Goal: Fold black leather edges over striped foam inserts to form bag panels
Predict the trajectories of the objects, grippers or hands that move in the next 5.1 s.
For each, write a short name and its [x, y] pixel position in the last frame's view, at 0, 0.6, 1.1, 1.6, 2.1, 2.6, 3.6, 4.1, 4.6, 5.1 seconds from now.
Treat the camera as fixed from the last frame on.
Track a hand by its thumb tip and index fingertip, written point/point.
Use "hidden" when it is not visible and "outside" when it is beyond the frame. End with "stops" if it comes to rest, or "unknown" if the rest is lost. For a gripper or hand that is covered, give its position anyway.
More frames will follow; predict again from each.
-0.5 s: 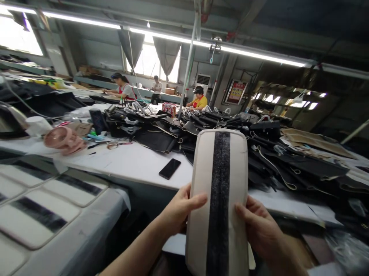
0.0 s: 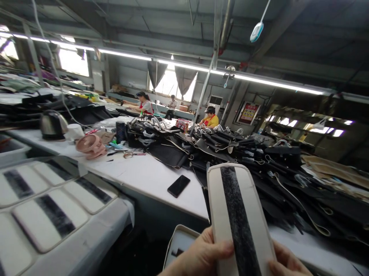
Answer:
cream foam insert with black stripe: [239, 226] [247, 231] [243, 206] [237, 237] [224, 251] [216, 266] [216, 265] [215, 265] [213, 265] [216, 267]
black leather bag shell with cream edging: [193, 255] [193, 255] outside outside outside outside outside outside outside [218, 272]
left hand: [235, 248]/[250, 238] [231, 247]/[236, 228] [165, 238]/[167, 239] [170, 248]/[178, 250] [172, 244]/[183, 248] [171, 244]/[182, 247] [176, 249]/[183, 256] [175, 247]/[183, 250] [169, 240]/[181, 247] [173, 246]/[172, 238]

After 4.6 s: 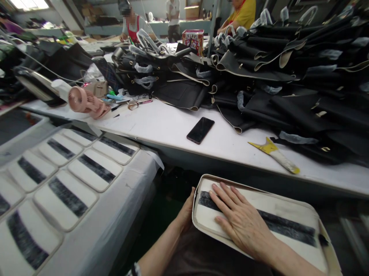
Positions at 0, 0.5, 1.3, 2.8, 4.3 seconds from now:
cream foam insert with black stripe: [257, 219] [261, 221] [267, 222] stops
black leather bag shell with cream edging: [259, 226] [264, 228] [266, 230] stops
left hand: [196, 188]/[211, 191] [201, 201]/[199, 190] [200, 194]/[198, 193] [200, 199]/[199, 198] [201, 198]/[201, 207]

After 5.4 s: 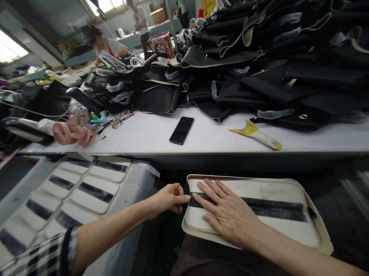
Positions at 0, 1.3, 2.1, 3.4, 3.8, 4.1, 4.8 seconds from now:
cream foam insert with black stripe: [251, 209] [242, 214] [243, 208] [241, 204] [236, 201] [233, 202] [234, 204]
black leather bag shell with cream edging: [254, 216] [242, 221] [243, 215] [238, 209] [233, 207] [231, 208] [233, 211]
left hand: [192, 197]/[181, 196] [195, 202]/[203, 190] [278, 232]/[267, 203] [320, 245]/[327, 224] [314, 243]/[315, 216] [308, 241]/[313, 215] [308, 240]/[312, 216]
right hand: [205, 215]/[194, 195] [208, 238]/[202, 187] [328, 172]/[302, 173] [322, 197]/[286, 192] [318, 218]/[311, 205] [316, 222]/[310, 209] [319, 219]/[305, 223]

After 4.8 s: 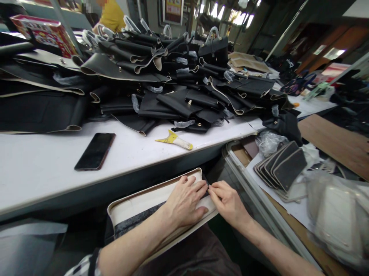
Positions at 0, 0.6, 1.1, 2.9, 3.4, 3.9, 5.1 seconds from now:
cream foam insert with black stripe: [163, 211] [160, 211] [158, 209] [177, 191] [179, 192] [170, 203] [169, 212]
black leather bag shell with cream edging: [163, 218] [162, 218] [160, 216] [177, 191] [179, 190] [171, 201] [171, 216]
left hand: [208, 207]/[208, 189] [206, 207]/[201, 191] [165, 216]/[168, 203] [183, 179]/[191, 168] [179, 184]/[188, 173] [183, 187]/[189, 173] [133, 199]/[139, 195]
right hand: [211, 189]/[207, 196] [202, 186]/[210, 184] [199, 186]/[210, 184] unknown

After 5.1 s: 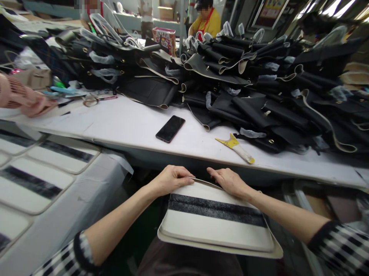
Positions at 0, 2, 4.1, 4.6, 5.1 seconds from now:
cream foam insert with black stripe: [218, 215] [215, 213] [219, 214] [209, 211] [219, 215]
black leather bag shell with cream edging: [219, 219] [214, 217] [216, 221] [207, 216] [217, 223]
left hand: [194, 182]/[196, 181] [186, 174]/[182, 181] [258, 247]/[250, 246] [255, 242]/[249, 245] [256, 242]/[249, 245]
right hand: [207, 169]/[211, 182] [180, 179]/[175, 177] unknown

